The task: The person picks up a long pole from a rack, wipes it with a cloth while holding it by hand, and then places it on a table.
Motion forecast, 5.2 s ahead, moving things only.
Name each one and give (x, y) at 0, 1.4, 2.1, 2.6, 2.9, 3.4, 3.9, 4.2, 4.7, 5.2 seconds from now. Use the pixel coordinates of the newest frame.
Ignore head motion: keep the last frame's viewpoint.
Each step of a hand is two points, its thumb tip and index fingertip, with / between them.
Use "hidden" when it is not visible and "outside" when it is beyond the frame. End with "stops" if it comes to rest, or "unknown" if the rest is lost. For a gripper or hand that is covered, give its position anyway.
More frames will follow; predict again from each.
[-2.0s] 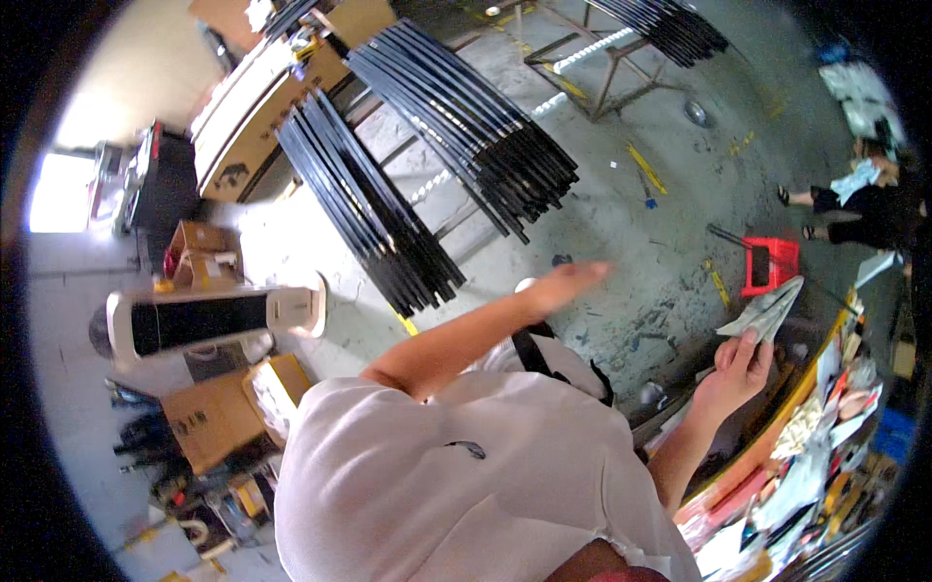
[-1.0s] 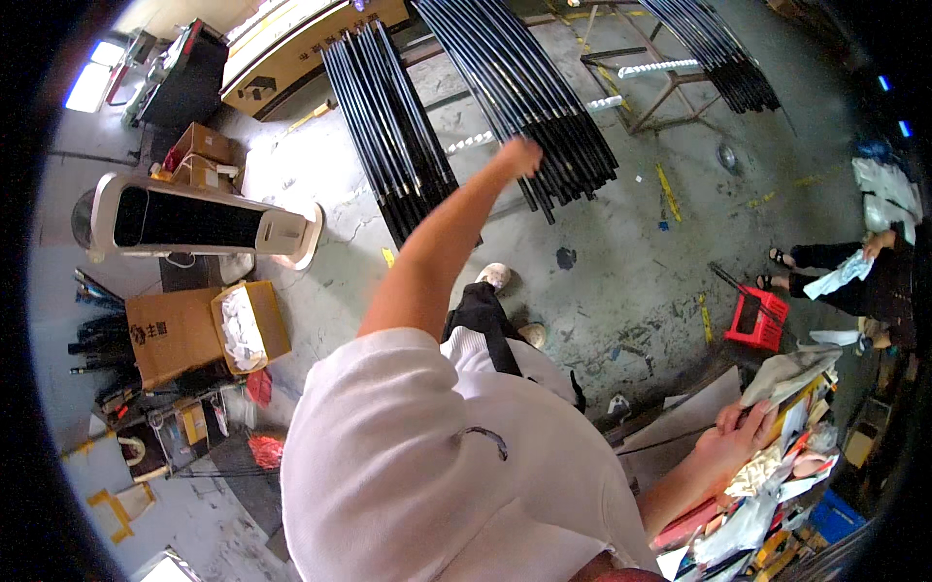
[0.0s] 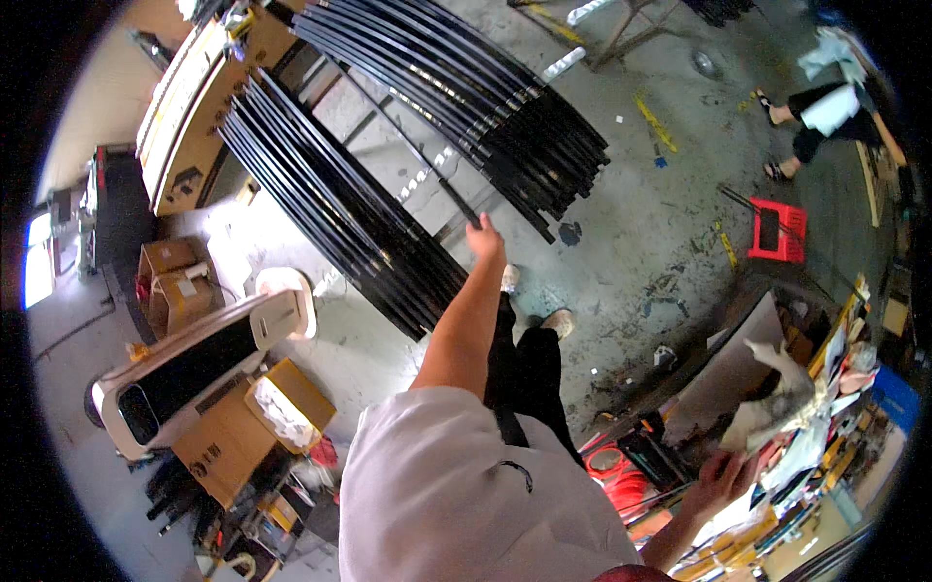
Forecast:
black pole with gold lettering: (408, 144) hidden hidden hidden hidden hidden (898, 381) (891, 384) (907, 363) (911, 322)
grayish-white wiping cloth: (772, 403) (728, 397) (720, 451) (788, 467) hidden hidden hidden hidden hidden hidden
thin cleaning rod with blue tip: (655, 498) hidden hidden (687, 432) (716, 465) (696, 436) (674, 485) (680, 483) (676, 493) (684, 470)
left hand: (484, 212)/(484, 222) (887, 398)/(856, 406) (860, 454)/(849, 435) (885, 413)/(871, 408) (842, 454)/(829, 447) (884, 420)/(881, 408) (862, 408)/(844, 421) (866, 410)/(848, 417) (841, 414)/(820, 425) (868, 363)/(849, 374)
right hand: (726, 453)/(745, 449) (691, 460)/(687, 441) (709, 470)/(727, 451) (645, 486)/(635, 476) (682, 498)/(675, 486) (625, 511)/(615, 505) (644, 513)/(627, 510) (656, 513)/(648, 501) (657, 514)/(638, 510) (635, 524)/(622, 515)

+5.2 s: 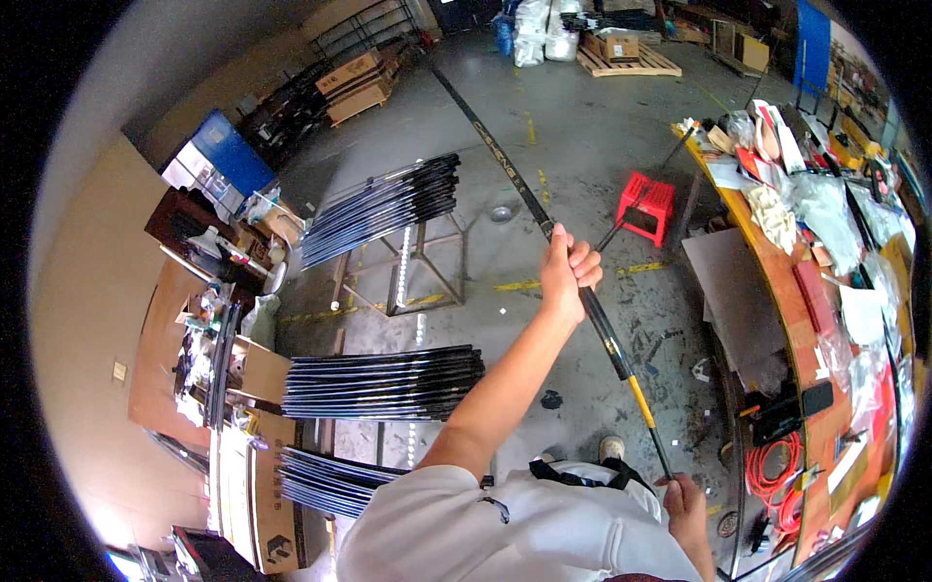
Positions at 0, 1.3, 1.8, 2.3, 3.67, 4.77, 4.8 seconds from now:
black pole with gold lettering: (514, 178) (525, 213) (573, 224) (693, 287) (755, 355) (396, 247) (394, 247)
grayish-white wiping cloth: hidden hidden (424, 4) (637, 70) hidden hidden hidden
thin cleaning rod with blue tip: (647, 415) hidden hidden hidden hidden (536, 398) (532, 392)
left hand: (552, 223)/(566, 243) (580, 293)/(592, 316) (643, 345)/(648, 351) (693, 377)/(699, 383) (714, 494)/(721, 477) (422, 282)/(418, 263) (417, 282)/(414, 263)
right hand: (671, 481)/(660, 488) (648, 471)/(658, 443) (656, 460)/(662, 467) (664, 529)/(671, 534) (662, 559)/(661, 565) (560, 446)/(567, 433) (556, 441)/(564, 430)

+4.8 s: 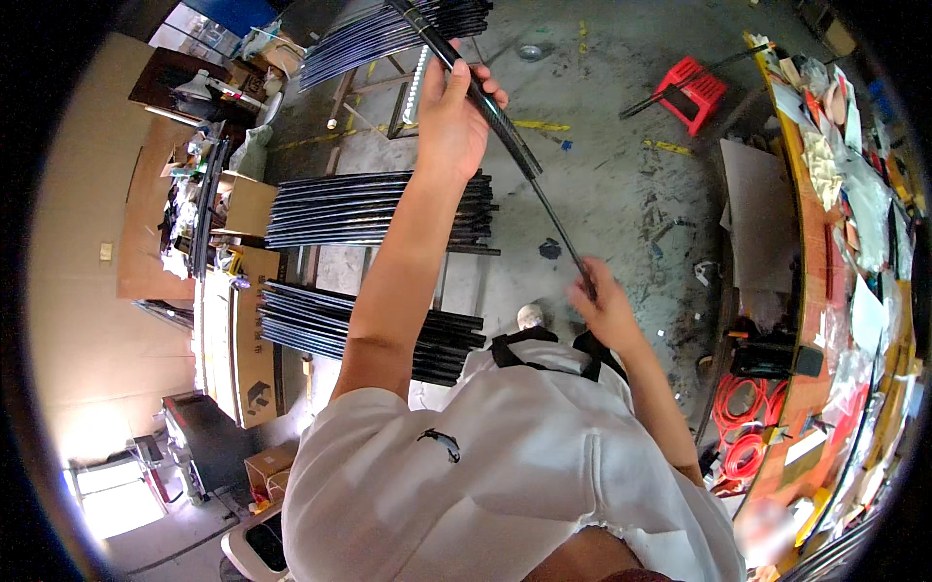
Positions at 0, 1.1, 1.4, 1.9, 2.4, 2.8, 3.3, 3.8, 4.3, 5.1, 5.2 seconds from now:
black pole with gold lettering: (425, 32) (334, 313) (353, 329) (361, 312) (362, 305) (361, 297) (361, 297) (361, 297) (361, 297) hidden hidden
black pole with gold lettering: hidden hidden hidden hidden hidden hidden hidden (378, 232) (380, 244) (419, 110) (467, 65)
thin cleaning rod with blue tip: (559, 228) (601, 156) (608, 96) (640, 125) (680, 145) (732, 186) (753, 198) (777, 202) (760, 198) (655, 293) (639, 272)
left hand: (456, 61)/(454, 42) (409, 332)/(407, 334) (426, 332)/(420, 338) (449, 325)/(427, 318) (451, 319)/(445, 321) (459, 268)/(459, 274) (450, 213)/(433, 236) (443, 217)/(428, 239) (432, 230)/(433, 241) (510, 208)/(501, 215) (556, 197)/(545, 199)
right hand: (576, 292)/(586, 282) (630, 318)/(642, 332) (637, 311)/(651, 321) (651, 324)/(660, 322) (634, 330)/(643, 343) (634, 348)/(638, 362) (645, 378)/(650, 392) (648, 374)/(653, 391) (648, 379)/(653, 394) (621, 359)/(623, 372) (620, 360)/(622, 372)

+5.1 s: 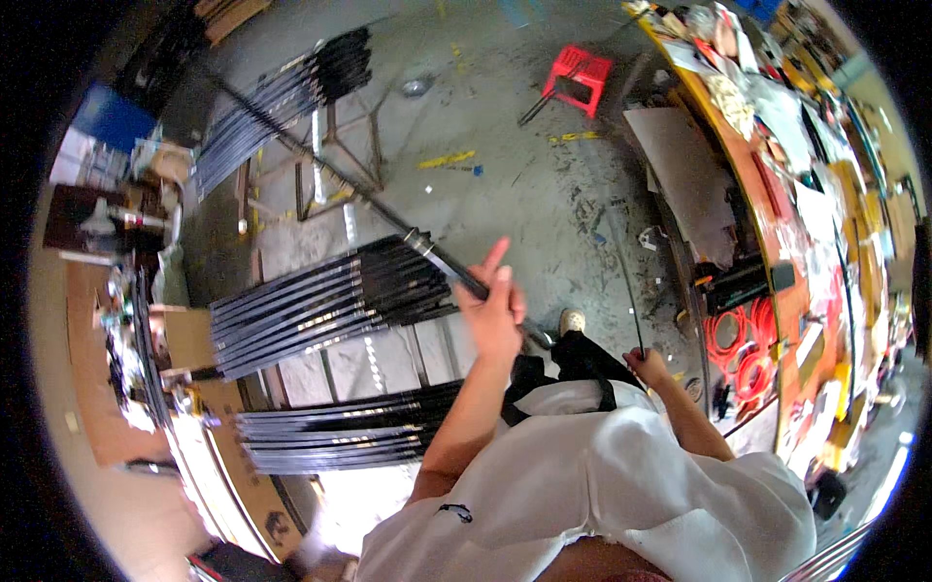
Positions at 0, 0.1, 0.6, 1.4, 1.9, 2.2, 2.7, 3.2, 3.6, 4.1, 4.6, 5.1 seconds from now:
black pole with gold lettering: (357, 192) (411, 125) (613, 60) (658, 38) (668, 45) (684, 47) (681, 71) (666, 26) (665, 16) (713, 134) (452, 6) outside
grayish-white wiping cloth: hidden hidden hidden (768, 169) (751, 124) (752, 63) outside (798, 116) (789, 69) (811, 91) (743, 150) (683, 238)
thin cleaning rod with blue tip: (629, 284) (607, 270) (697, 228) (705, 153) (724, 156) (704, 108) (725, 148) (741, 190) (746, 199) (757, 195) (781, 287) (743, 336)
left hand: (497, 271)/(487, 281) (556, 248)/(542, 252) (657, 153)/(664, 160) (689, 123)/(690, 124) (709, 134)/(711, 139) (738, 159)/(742, 171) (742, 209)/(746, 220) (748, 240)/(744, 247) (749, 232)/(746, 242) (763, 243)/(757, 244) (517, 54)/(552, 72) outside
right hand: (624, 356)/(630, 366) (623, 357)/(628, 366) (681, 305)/(671, 312) (755, 170)/(758, 167) (772, 107)/(766, 107) (757, 29)/(746, 26) unknown

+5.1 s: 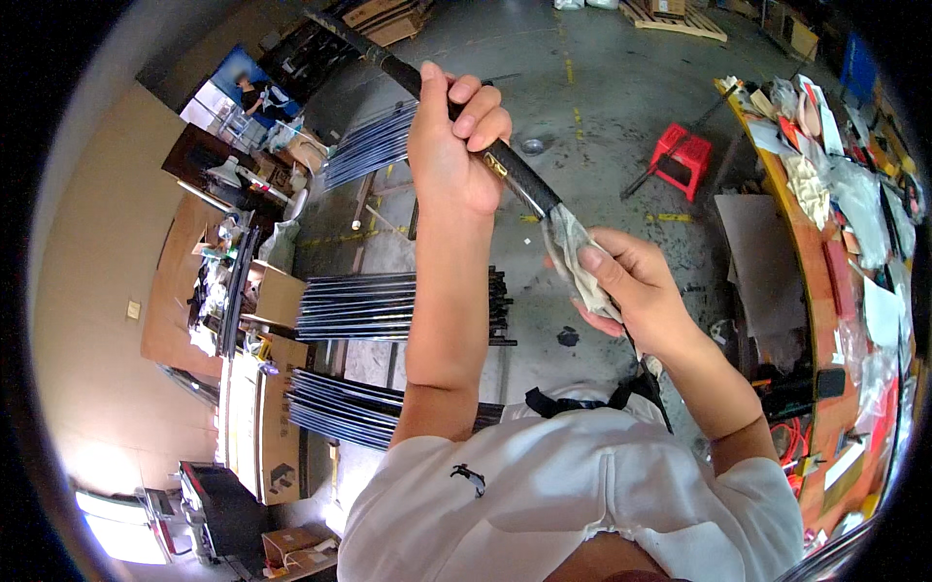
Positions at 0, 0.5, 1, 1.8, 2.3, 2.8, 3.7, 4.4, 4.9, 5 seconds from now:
black pole with gold lettering: (382, 58) (498, 54) (431, 69) (387, 161) (296, 242) (404, 284) (312, 292) (319, 307) (320, 324) (325, 323)
grayish-white wiping cloth: (578, 262) (592, 280) (570, 307) hidden hidden hidden hidden hidden hidden hidden
thin cleaning rod with blue tip: (644, 367) (640, 371) (600, 350) (591, 383) (569, 434) (565, 443) (555, 461) (558, 470) stops
left hand: (424, 67)/(447, 86) (564, 159)/(575, 149) (523, 186)/(534, 190) (491, 270)/(518, 284) (336, 278)/(369, 274) (455, 359)/(486, 374) (379, 348)/(405, 363) (389, 364)/(418, 381) (391, 381)/(418, 397) (399, 385)/(427, 402)
right hand: (585, 247)/(558, 265) (604, 294)/(592, 263) (620, 366)/(608, 383) (623, 424)/(616, 432) (639, 488)/(636, 492) (582, 490)/(578, 491) (566, 478)/(563, 476) (564, 486)/(566, 448) (554, 492)/(556, 451) (554, 491)/(554, 449)

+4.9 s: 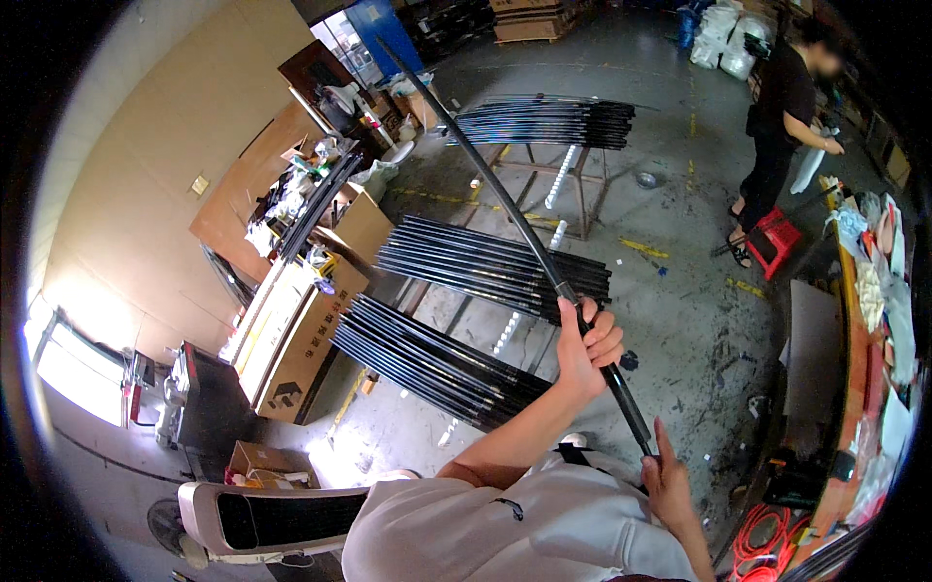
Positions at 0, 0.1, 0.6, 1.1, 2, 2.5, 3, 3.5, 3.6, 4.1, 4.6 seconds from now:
black pole with gold lettering: (517, 218) (522, 220) (522, 214) (539, 234) (571, 298) (603, 317) (642, 293) (582, 232) (589, 236) (566, 216) (406, 226)
grayish-white wiping cloth: hidden hidden hidden (406, 43) (447, 87) (398, 63) (488, 174) (598, 342) (604, 352) (577, 304) (436, 275)
thin cleaning rod with blue tip: (657, 446) (657, 448) (655, 453) hidden hidden hidden hidden (644, 475) (650, 470) (649, 442) (616, 412)
left hand: (564, 299)/(587, 320) (569, 305)/(593, 328) (566, 293)/(587, 316) (586, 328)/(611, 346) (441, 91)/(466, 92) (399, 68)/(408, 63) (650, 398)/(647, 376) (624, 306)/(623, 302) (628, 309)/(626, 307) (596, 256)/(594, 254) (435, 234)/(437, 241)
right hand: (648, 463)/(662, 422) (648, 462)/(663, 419) (658, 475)/(675, 436) (650, 461)/(658, 430) (668, 567)/(672, 570) (656, 577)/outside (654, 470)/(660, 478) (647, 522)/(657, 521) (647, 491)/(656, 488) (646, 455)/(651, 448) (663, 492)/(662, 491)

